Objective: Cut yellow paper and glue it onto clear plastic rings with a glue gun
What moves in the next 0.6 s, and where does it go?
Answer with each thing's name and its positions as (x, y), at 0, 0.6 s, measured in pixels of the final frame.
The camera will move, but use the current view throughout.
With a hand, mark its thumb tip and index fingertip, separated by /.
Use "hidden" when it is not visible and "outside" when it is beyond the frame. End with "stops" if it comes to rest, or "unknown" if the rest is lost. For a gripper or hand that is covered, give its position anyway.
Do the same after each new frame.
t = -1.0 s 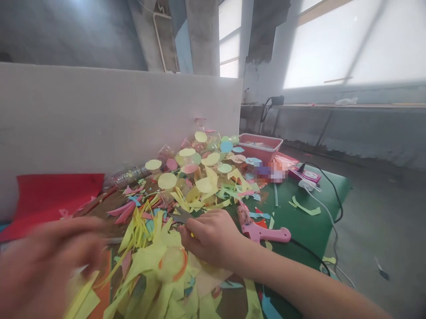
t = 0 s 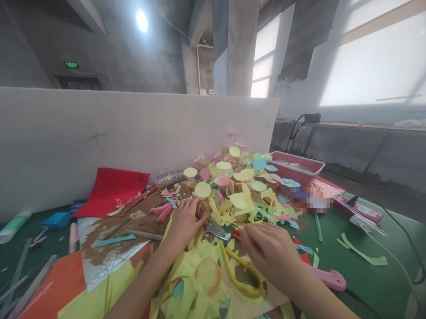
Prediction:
right hand: (245, 230)/(250, 254) (319, 271)/(300, 248)

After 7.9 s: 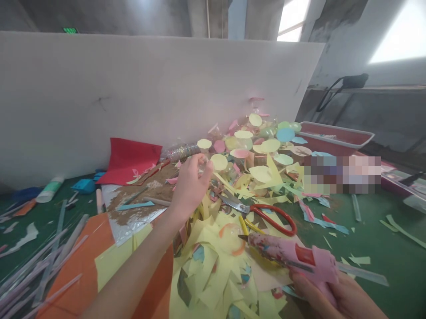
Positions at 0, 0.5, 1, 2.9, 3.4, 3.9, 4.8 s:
pink glue gun: hidden hidden (382, 243) hidden (359, 254) stops
clear plastic ring: (202, 169) (210, 166) (235, 210) (237, 223) (238, 226) (237, 225) (235, 224)
left hand: (210, 162)/(208, 159) (223, 166)/(218, 154) (240, 221)/(246, 197) (237, 243)/(248, 219) (240, 242)/(249, 219) (237, 240)/(249, 218) (236, 251)/(229, 229)

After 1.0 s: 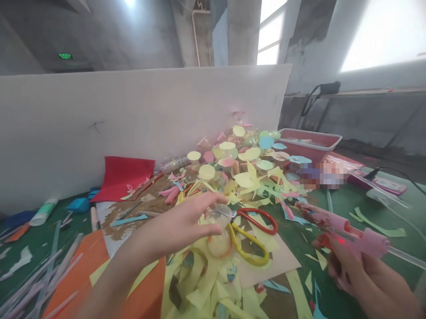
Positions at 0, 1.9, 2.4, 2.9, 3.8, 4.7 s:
pink glue gun: (349, 234) hidden (319, 243) stops
clear plastic ring with orange rim: (220, 244) (220, 244) (220, 244) (218, 243) (215, 242) (212, 221)
clear plastic ring: (217, 215) (220, 227) (221, 229) (221, 229) (221, 229) (233, 209)
left hand: (220, 225)/(227, 203) (219, 244)/(230, 222) (221, 243)/(231, 223) (219, 241)/(230, 222) (222, 253)/(217, 234) (216, 225)/(214, 209)

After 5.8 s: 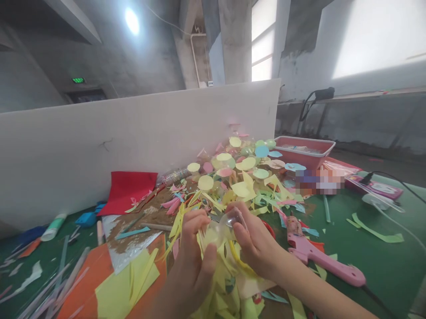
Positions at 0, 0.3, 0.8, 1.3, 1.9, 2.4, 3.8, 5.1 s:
clear plastic ring with orange rim: (210, 237) (211, 242) (212, 243) (213, 242) (210, 243) (202, 259) (198, 268) (210, 232)
clear plastic ring: (230, 222) (229, 228) (229, 229) (229, 229) (230, 226) (228, 242) (225, 254) (233, 222)
left hand: (208, 239)/(212, 225) (207, 246)/(213, 237) (206, 247)/(210, 235) (206, 246)/(211, 235) (206, 247)/(206, 226) (173, 215)/(195, 209) (178, 222)/(196, 216) unknown
right hand: (232, 220)/(228, 223) (230, 227)/(227, 229) (230, 228)/(229, 230) (230, 229)/(228, 231) (232, 226)/(227, 222) (230, 250)/(225, 230) (227, 262)/(223, 242) (235, 224)/(232, 215)

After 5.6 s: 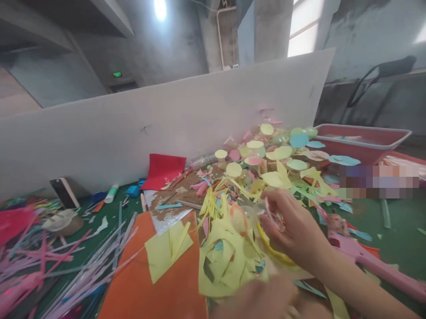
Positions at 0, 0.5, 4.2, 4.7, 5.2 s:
clear plastic ring with orange rim: (241, 220) (247, 220) (258, 222) stops
clear plastic ring: (266, 213) (258, 216) hidden hidden hidden
yellow paper sheet: (168, 249) (167, 235) (236, 197) (248, 207) (253, 206)
right hand: (261, 212)/(260, 204) (245, 226)/(241, 199) (260, 208)/(245, 207) (251, 206)/(252, 209) (254, 201)/(253, 197)

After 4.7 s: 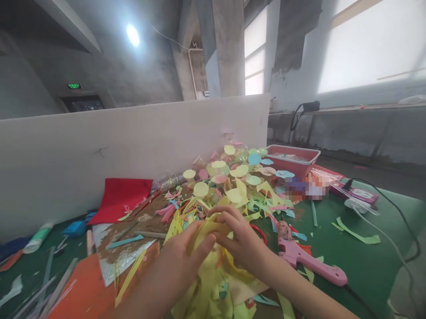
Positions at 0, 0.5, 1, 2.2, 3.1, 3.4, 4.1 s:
yellow paper sheet: (206, 232) (211, 231) (212, 233) (214, 232) (208, 218) (218, 222) (212, 216)
left hand: (211, 233)/(211, 227) (208, 229)/(203, 249) (208, 230)/(204, 253) (208, 230)/(206, 252) (196, 221)/(193, 241) (204, 229)/(202, 249) (200, 223)/(199, 233)
right hand: (212, 230)/(213, 233) (215, 225)/(215, 220) (215, 222)/(225, 232) (218, 218)/(222, 227) (217, 224)/(216, 217) (202, 254)/(197, 239) (219, 220)/(222, 227)

